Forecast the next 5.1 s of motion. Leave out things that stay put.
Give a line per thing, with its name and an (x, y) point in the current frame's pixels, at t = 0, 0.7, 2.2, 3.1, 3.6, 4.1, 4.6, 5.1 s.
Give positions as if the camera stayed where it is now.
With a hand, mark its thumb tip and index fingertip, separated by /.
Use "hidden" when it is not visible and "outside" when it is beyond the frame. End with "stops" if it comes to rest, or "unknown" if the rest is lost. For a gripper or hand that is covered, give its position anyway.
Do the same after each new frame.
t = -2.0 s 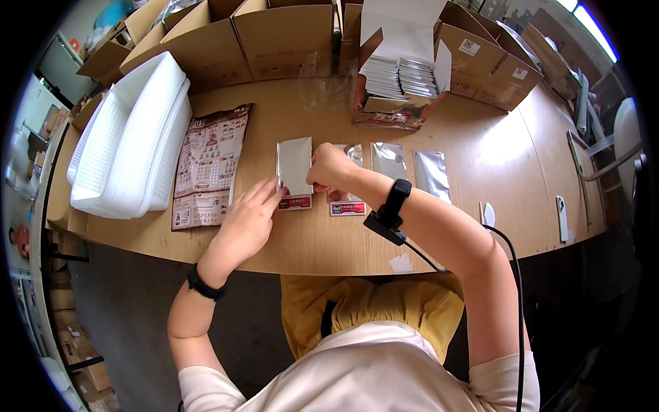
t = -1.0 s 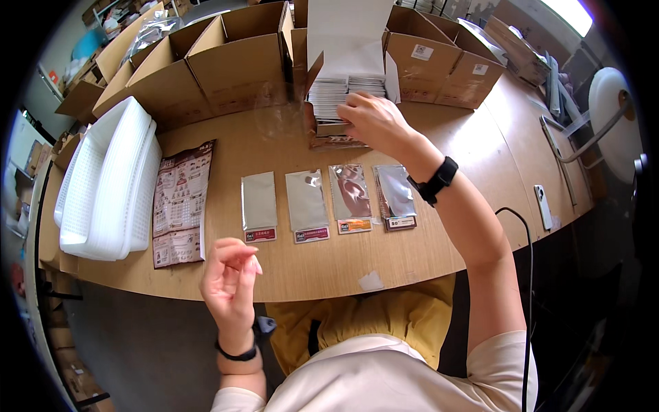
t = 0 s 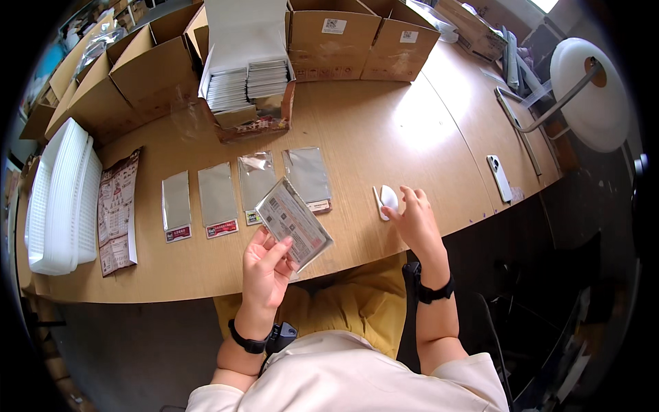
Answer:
silver card sleeve with green-labelled card: (295, 226) (264, 228) (269, 220) (280, 259) (244, 220) (236, 222) (232, 225) (235, 228)
white letter opener: (386, 201) (375, 200) (324, 221) (304, 242) (336, 210) (310, 274) (304, 273) (309, 260)
left hand: (289, 239)/(283, 221) (257, 229)/(271, 205) (207, 253)/(159, 202) (258, 246)/(260, 208) (239, 232)/(244, 218) (231, 230)/(239, 216) (226, 234)/(233, 222) (230, 238)/(229, 215)
right hand: (389, 208)/(404, 190) (386, 214)/(381, 188) (338, 227)/(333, 220) (320, 240)/(315, 235) (358, 214)/(354, 210) (335, 279)/(337, 271) (329, 279)/(334, 272) (331, 265)/(334, 259)

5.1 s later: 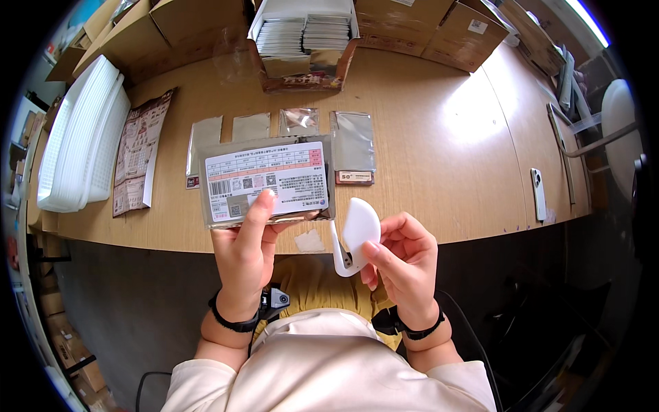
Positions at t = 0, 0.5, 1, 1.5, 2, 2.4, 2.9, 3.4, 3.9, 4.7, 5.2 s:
silver card sleeve with green-labelled card: (268, 181) (286, 197) (299, 207) (308, 214) (276, 206) (298, 214) (296, 222) (296, 222) (296, 221) (286, 180) (289, 190)
white letter opener: (356, 236) (370, 214) (385, 201) (410, 165) (440, 183) (453, 198) stops
left hand: (260, 193)/(264, 166) (289, 212)/(286, 182) (306, 225)/(299, 194) (308, 230)/(301, 204) (258, 201)/(288, 171) (255, 171)/(314, 179) (248, 174)/(310, 180) (256, 179)/(313, 186) (262, 184)/(315, 185) (263, 182)/(259, 173) (267, 187)/(260, 182)
right hand: (369, 244)/(373, 238) (380, 223)/(382, 219) (395, 209)/(394, 209) (421, 175)/(417, 175) (447, 184)/(452, 174) (468, 197)/(481, 184) (338, 269)/(338, 259) (345, 261)/(346, 251) (351, 252)/(348, 246) (329, 244)/(337, 249) (363, 221)/(355, 212)

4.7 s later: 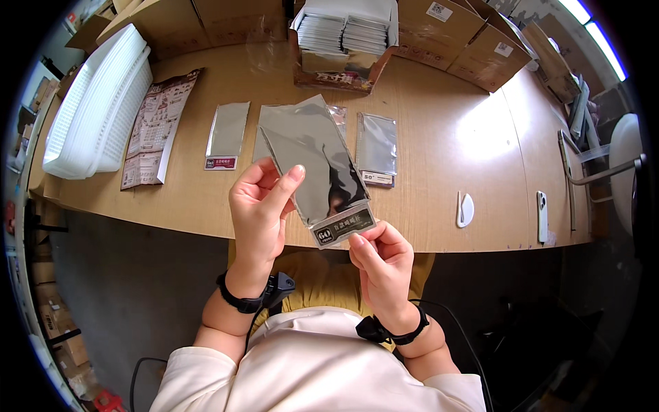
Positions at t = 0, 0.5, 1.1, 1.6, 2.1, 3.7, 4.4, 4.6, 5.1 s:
silver card sleeve with green-labelled card: (317, 171) (319, 181) (396, 190) (365, 194) (352, 195) (234, 190) (117, 159) (128, 155) (159, 159)
left hand: (295, 170)/(290, 161) (297, 176)/(290, 170) (363, 234)/(362, 224) (330, 217)/(332, 213) (321, 216)/(323, 214) (210, 216)/(208, 220) (114, 192)/(123, 175) (122, 192)/(132, 175) (154, 180)/(160, 174)
right hand: (351, 239)/(358, 244) (385, 220)/(379, 211) (411, 225)/(413, 222) (384, 226)/(387, 223) (375, 226)/(380, 224) (263, 219)/(268, 214) (364, 199)/(369, 162) (363, 208)/(369, 165) (378, 188)/(371, 156)

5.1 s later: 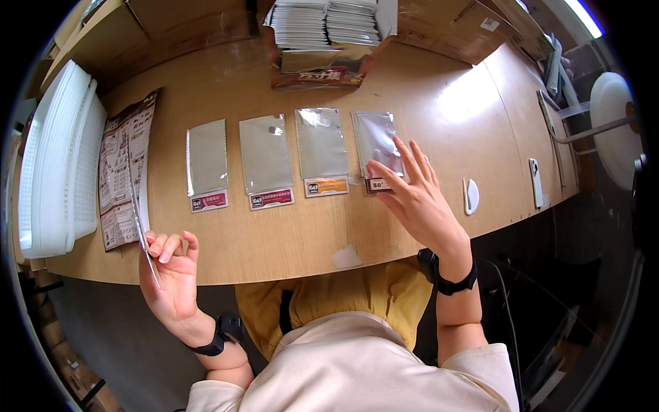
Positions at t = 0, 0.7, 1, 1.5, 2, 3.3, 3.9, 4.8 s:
silver card sleeve with red label: (266, 162) (266, 162) (266, 162) (266, 162) (266, 162) (288, 158) (341, 149) (341, 148)
silver card sleeve with orange label: (322, 151) (322, 151) (322, 151) (322, 151) (343, 151) (386, 141) stops
stack of silver card sleeves with brown labels: (378, 150) (388, 149) (423, 146) (427, 141) stops
silver card sleeve with green-labelled card: (140, 221) (159, 208) (170, 199) (167, 200) (159, 213) (142, 224) (155, 213) (119, 232)
left hand: (143, 248)/(147, 239) (156, 238)/(164, 234) (163, 237)/(170, 231) (160, 239)/(167, 235) (152, 241)/(162, 252) (145, 266)/(148, 245) (154, 247)/(159, 235) (129, 271)/(132, 258)
right hand: (387, 193)/(376, 161) (415, 178)/(377, 161) (446, 171)/(412, 156) (360, 170)/(321, 155) (352, 173)/(324, 161) (308, 161)/(265, 178) (355, 156)/(318, 162) (229, 177)/(198, 187)

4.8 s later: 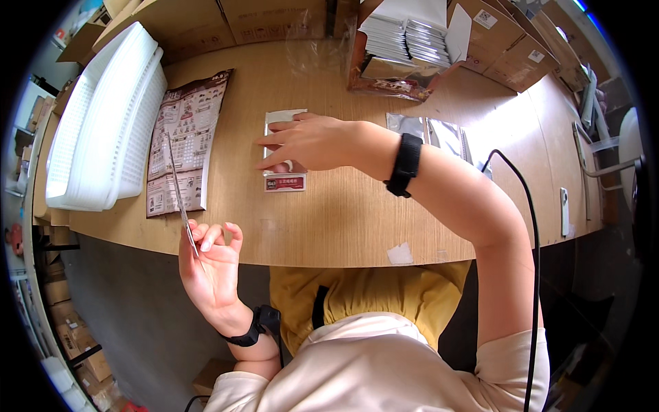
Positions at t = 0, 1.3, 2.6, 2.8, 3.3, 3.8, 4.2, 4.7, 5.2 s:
silver card sleeve with magenta label: (285, 151) (363, 151) stops
silver card sleeve with green-labelled card: (179, 197) (325, 190) (267, 208) (266, 208) (319, 210) (317, 171) (300, 148) (312, 149) (312, 149)
left hand: (182, 238)/(188, 225) (297, 234)/(292, 241) (202, 197)/(281, 161) (204, 197)/(279, 162) (280, 215)/(288, 193) (301, 187)/(283, 167) (285, 155)/(276, 144) (290, 155)/(280, 133) (317, 214)/(315, 207)
right hand: (296, 165)/(263, 170) (386, 268)/(377, 266) (358, 294)/(359, 299) (358, 293)/(360, 298) (368, 264)/(368, 270) (380, 265)/(368, 248) (429, 252)/(421, 233) (484, 103)/(485, 91) (413, 57)/(413, 59)

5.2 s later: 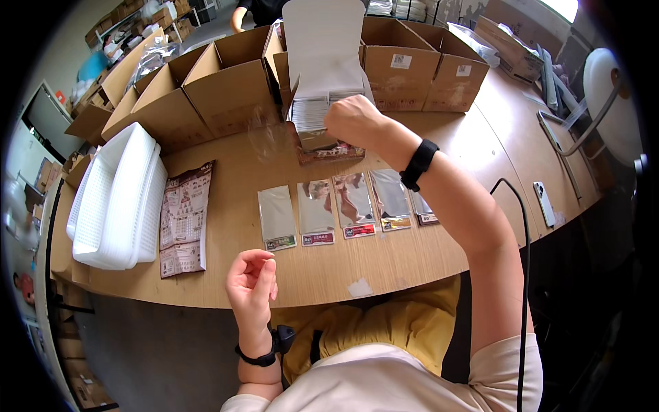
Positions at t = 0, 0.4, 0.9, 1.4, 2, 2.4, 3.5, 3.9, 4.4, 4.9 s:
sealed silver packet with printed label: hidden (394, 208) (382, 258) (345, 249) (291, 280) (283, 273) (293, 287) (295, 267) (307, 301) (304, 296)
white letter opener: (466, 228) (466, 228) (466, 228) (476, 227) (329, 249) (321, 295) (327, 278) (330, 267) (349, 283) (355, 288)
left hand: (271, 260)/(270, 256) (323, 276)/(338, 255) (374, 275)/(371, 251) (326, 260)/(318, 244) (267, 280)/(263, 263) (242, 278)/(267, 254) (279, 299)/(295, 297) (285, 292)/(266, 265) (276, 297)/(265, 269) (285, 298)/(270, 284)
right hand: (340, 125)/(341, 126) (425, 235)/(424, 227) (471, 233)/(486, 216) (475, 227)/(485, 212) (336, 263)/(334, 265) (330, 298)/(331, 301) (330, 290)/(326, 294) (327, 285)/(328, 283) (349, 298)/(352, 299) (346, 308)/(347, 297)

